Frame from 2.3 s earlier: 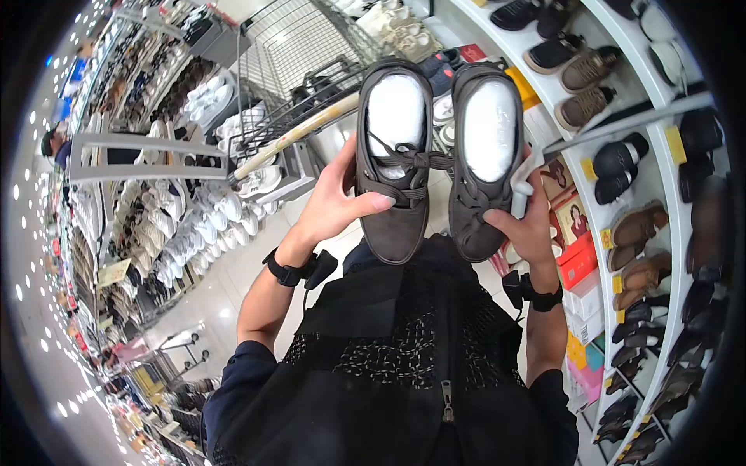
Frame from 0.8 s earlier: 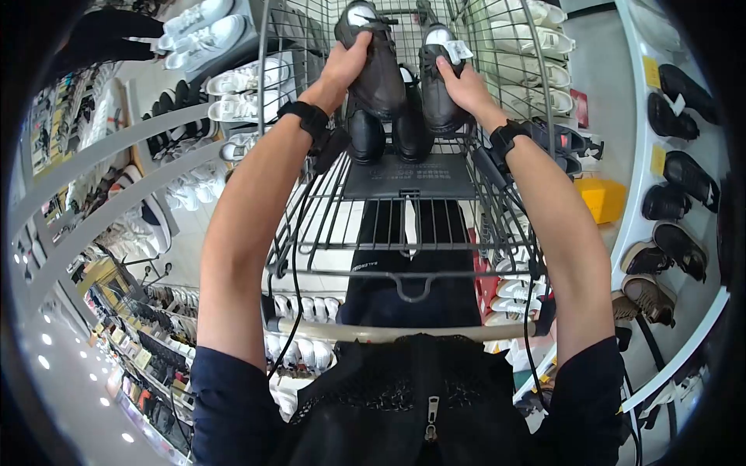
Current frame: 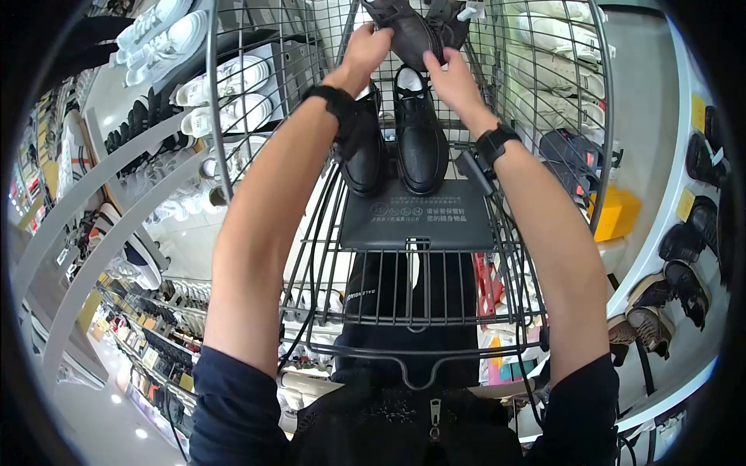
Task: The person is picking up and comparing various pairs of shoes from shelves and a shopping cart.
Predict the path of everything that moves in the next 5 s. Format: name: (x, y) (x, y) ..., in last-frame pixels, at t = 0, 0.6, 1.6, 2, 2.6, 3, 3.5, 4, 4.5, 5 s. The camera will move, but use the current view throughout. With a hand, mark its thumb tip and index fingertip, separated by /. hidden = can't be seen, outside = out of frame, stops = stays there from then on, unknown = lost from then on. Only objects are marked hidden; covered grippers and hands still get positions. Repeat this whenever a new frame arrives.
gray-brown lace-up sneaker: (407, 30) (391, 33) (391, 33) (391, 33) (391, 33) (391, 33) hidden hidden hidden hidden
black leather lace-up shoe: (365, 149) (367, 137) outside outside outside outside outside (513, 459) (507, 460) (495, 463)
black leather lace-up shoe with tag: (420, 132) (422, 133) outside outside (478, 462) (472, 461) (490, 452) (509, 447) (509, 443) (503, 450)
left hand: (395, 28)/(383, 24) (390, 124)/(338, 123) outside outside outside outside (470, 460)/outside (496, 454)/(523, 459) (506, 463)/(520, 454) outside/(502, 455)
right hand: (423, 49)/(443, 45) (396, 142)/(440, 123) outside outside outside outside (469, 464)/(489, 461) (493, 458)/(512, 456) (511, 459)/(517, 451) (499, 463)/(506, 456)

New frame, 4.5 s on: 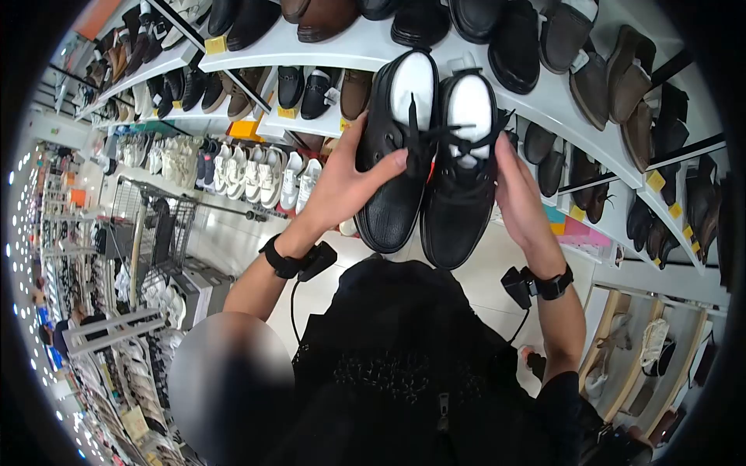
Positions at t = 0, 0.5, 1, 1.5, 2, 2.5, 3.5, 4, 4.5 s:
black leather lace-up shoe: (397, 151) (505, 203) (548, 260) (568, 305) (629, 282) (623, 290) (624, 294) (653, 276) (668, 267)
black leather lace-up shoe with tag: (462, 167) (557, 198) (582, 250) (607, 302) (657, 284) (663, 289) (639, 291) (669, 278) (683, 267)
left hand: (405, 151)/(377, 112) (511, 202)/(477, 183) (544, 300)/(509, 230) (565, 344)/(544, 290) (636, 299)/(619, 271) (627, 306)/(615, 280) (627, 312)/(617, 283) (649, 300)/(650, 268) (664, 288)/(666, 258)
right hand: (505, 133)/(478, 128) (584, 192)/(559, 170) (612, 246)/(588, 219) (625, 301)/(615, 265) (668, 289)/(659, 256) (666, 301)/(665, 263) (633, 324)/(641, 276) (657, 311)/(674, 264) (671, 296)/(688, 255)

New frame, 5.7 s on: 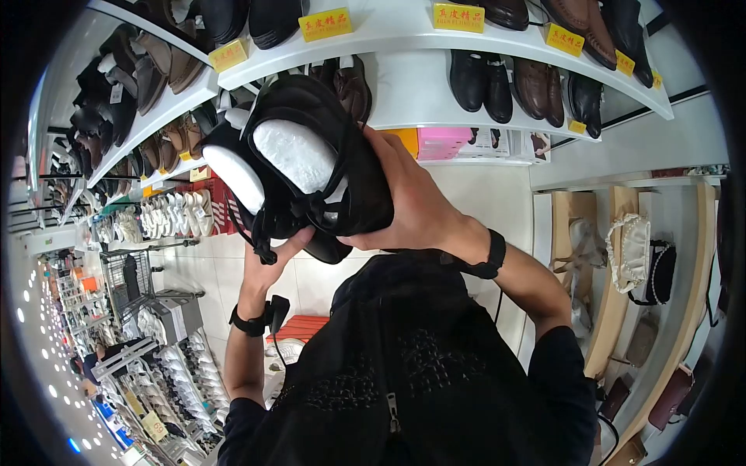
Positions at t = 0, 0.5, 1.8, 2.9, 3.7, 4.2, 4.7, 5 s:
black leather lace-up shoe: (247, 198) (246, 235) (293, 116) outside outside outside stops
black leather lace-up shoe with tag: (321, 163) (302, 212) (407, 88) (382, 16) (383, 9) outside outside outside
left hand: (309, 233)/(297, 208) (311, 268)/(299, 243) (334, 169)/(317, 139) outside outside outside outside outside
right hand: (351, 239)/(368, 125) (339, 274)/(341, 168) (403, 170)/(442, 59) (353, 12)/outside (354, 18)/outside (365, 26)/outside (363, 4)/outside (360, 4)/outside

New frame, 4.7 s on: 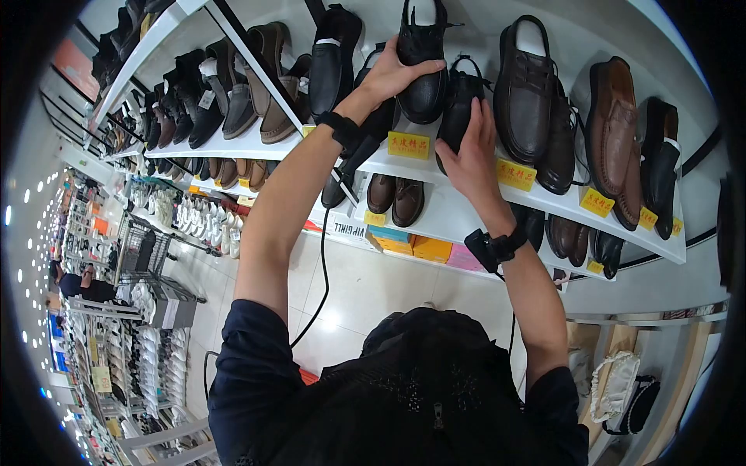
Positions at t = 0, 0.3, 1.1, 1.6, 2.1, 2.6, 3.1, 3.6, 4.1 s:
black leather lace-up shoe with tag: (463, 113) (463, 114) (457, 115) (456, 130) stops
left hand: (442, 68)/(405, 43) (449, 74)/(405, 46) (445, 100)/(387, 60) (387, 280)/(394, 273) (250, 313)/(261, 310) (204, 324)/(208, 328) (195, 327)/(192, 333) (206, 327)/(207, 332) (273, 287)/(270, 300)
right hand: (441, 142)/(477, 100) (439, 142)/(478, 101) (438, 157)/(473, 118) (454, 203)/(462, 173) (333, 282)/(330, 277) (232, 304)/(229, 301) (218, 306)/(218, 304) (234, 292)/(234, 289) (371, 238)/(370, 232)

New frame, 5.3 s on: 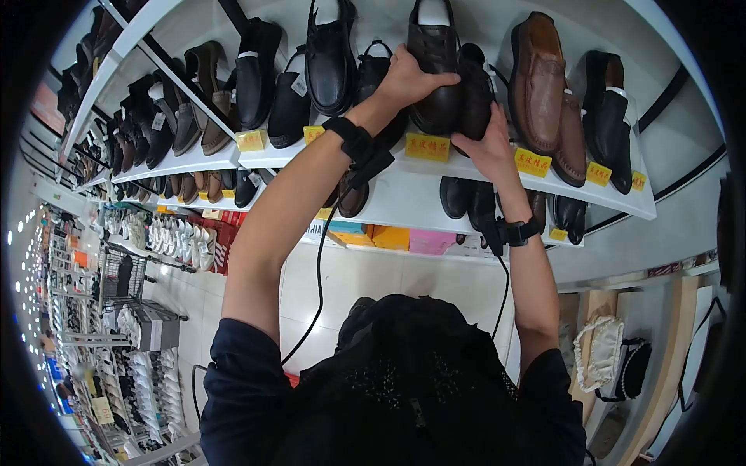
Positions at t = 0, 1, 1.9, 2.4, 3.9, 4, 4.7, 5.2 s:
dark brown leather shoe: (434, 65) hidden (435, 122) (437, 89) (399, 154) (393, 156) (389, 161) (376, 167)
dark brown leather shoe: (472, 93) hidden (477, 135) (475, 106) (480, 133) (484, 135) (506, 156) (438, 159)

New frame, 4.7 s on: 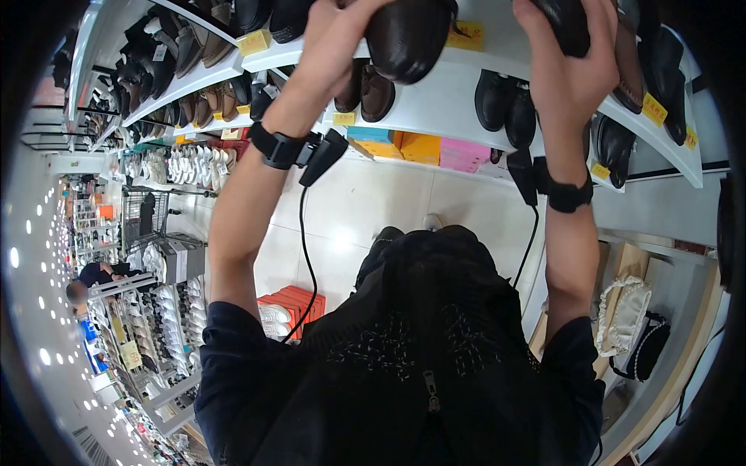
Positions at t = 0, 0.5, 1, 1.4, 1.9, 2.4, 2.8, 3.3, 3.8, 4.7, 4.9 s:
dark brown leather shoe: (409, 33) (390, 37) (278, 96) (272, 184) (304, 210) (381, 165) (403, 79) (427, 70) (426, 75) (413, 79) (413, 79)
dark brown leather shoe: (564, 21) (473, 13) (427, 69) (331, 174) (362, 201) (445, 175) (455, 111) (457, 93) (454, 95) (446, 98) (446, 98)
left hand: outside (418, 57)/(395, 23) (308, 201)/(311, 136) (298, 247)/(304, 206) (330, 268)/(338, 249) (395, 192)/(374, 161) (421, 88)/(391, 61) (441, 76)/(412, 51) (437, 76)/(412, 52) (404, 121)/(395, 109) (365, 118)/(352, 105)
right hand: (535, 11)/outside (485, 117)/(540, 20) (346, 258)/(358, 168) (326, 261)/(342, 209) (350, 271)/(356, 224) (434, 194)/(446, 174) (438, 117)/(471, 118) (443, 99)/(480, 99) (440, 124)/(456, 98) (419, 136)/(431, 122) (395, 139)/(409, 125)

